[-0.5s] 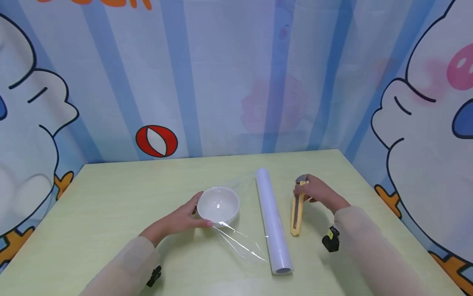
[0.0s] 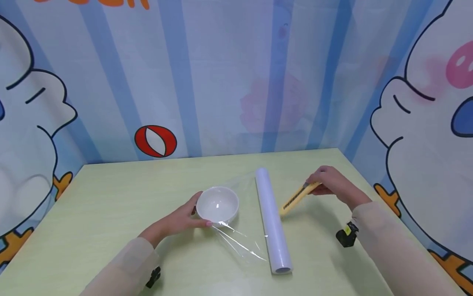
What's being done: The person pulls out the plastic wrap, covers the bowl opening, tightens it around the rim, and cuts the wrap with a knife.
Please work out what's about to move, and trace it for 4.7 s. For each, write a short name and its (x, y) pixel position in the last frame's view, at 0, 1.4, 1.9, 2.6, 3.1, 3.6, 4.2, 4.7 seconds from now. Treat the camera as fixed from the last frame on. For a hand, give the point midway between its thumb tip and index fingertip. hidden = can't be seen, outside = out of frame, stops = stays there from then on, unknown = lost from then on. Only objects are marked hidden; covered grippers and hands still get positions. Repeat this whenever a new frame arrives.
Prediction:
yellow utility knife: (302, 196) (287, 178) (287, 183) (294, 183) (296, 187) (299, 191) (297, 197) (292, 203)
left hand: (212, 202) (212, 202) (212, 202) (212, 202) (212, 202) (208, 200) (215, 183) (233, 179)
right hand: (302, 177) (283, 182) (283, 179) (289, 181) (291, 183) (293, 187) (291, 192) (286, 197)

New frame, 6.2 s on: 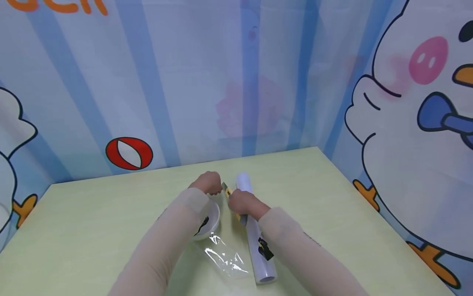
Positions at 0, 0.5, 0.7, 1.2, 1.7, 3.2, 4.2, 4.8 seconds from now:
yellow utility knife: (235, 205) (236, 207) (239, 208) (243, 210) (249, 212) (257, 210) (266, 232) (258, 223)
right hand: (234, 200) (235, 203) (236, 203) (239, 205) (243, 210) (251, 206) (257, 228) (250, 217)

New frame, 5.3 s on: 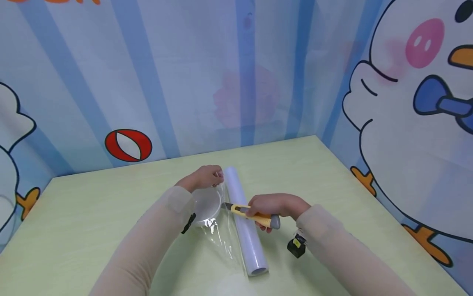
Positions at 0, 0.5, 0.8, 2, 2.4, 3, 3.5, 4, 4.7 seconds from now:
yellow utility knife: (254, 215) (268, 227) (282, 245) (301, 240) (300, 210) (290, 207) (288, 207) (286, 208) (290, 209)
left hand: (223, 177) (225, 177) (224, 177) (206, 178) (196, 197) (198, 202) stops
right hand: (246, 212) (259, 224) (270, 240) (289, 227) (284, 197) (278, 192) (278, 193) (278, 194) (282, 203)

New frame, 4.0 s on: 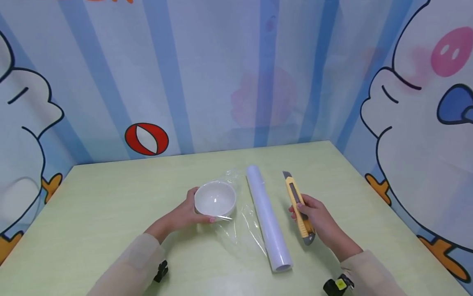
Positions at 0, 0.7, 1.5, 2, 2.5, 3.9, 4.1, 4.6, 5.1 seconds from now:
yellow utility knife: (299, 210) (303, 211) (307, 209) (313, 208) stops
right hand: (291, 196) (294, 205) (298, 195) (304, 199) (304, 195) (232, 176) (233, 181) (233, 189) (227, 202)

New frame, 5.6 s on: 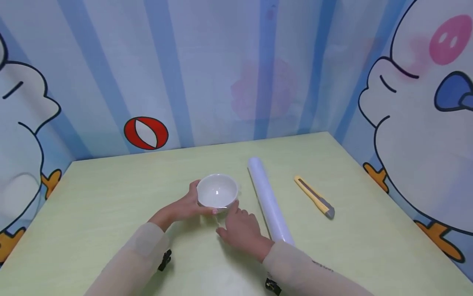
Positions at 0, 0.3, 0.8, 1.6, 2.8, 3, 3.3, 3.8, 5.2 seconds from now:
right hand: (228, 211) (231, 210) (235, 209) (236, 211) (241, 206) (238, 200) (235, 199) (227, 205) (235, 195)

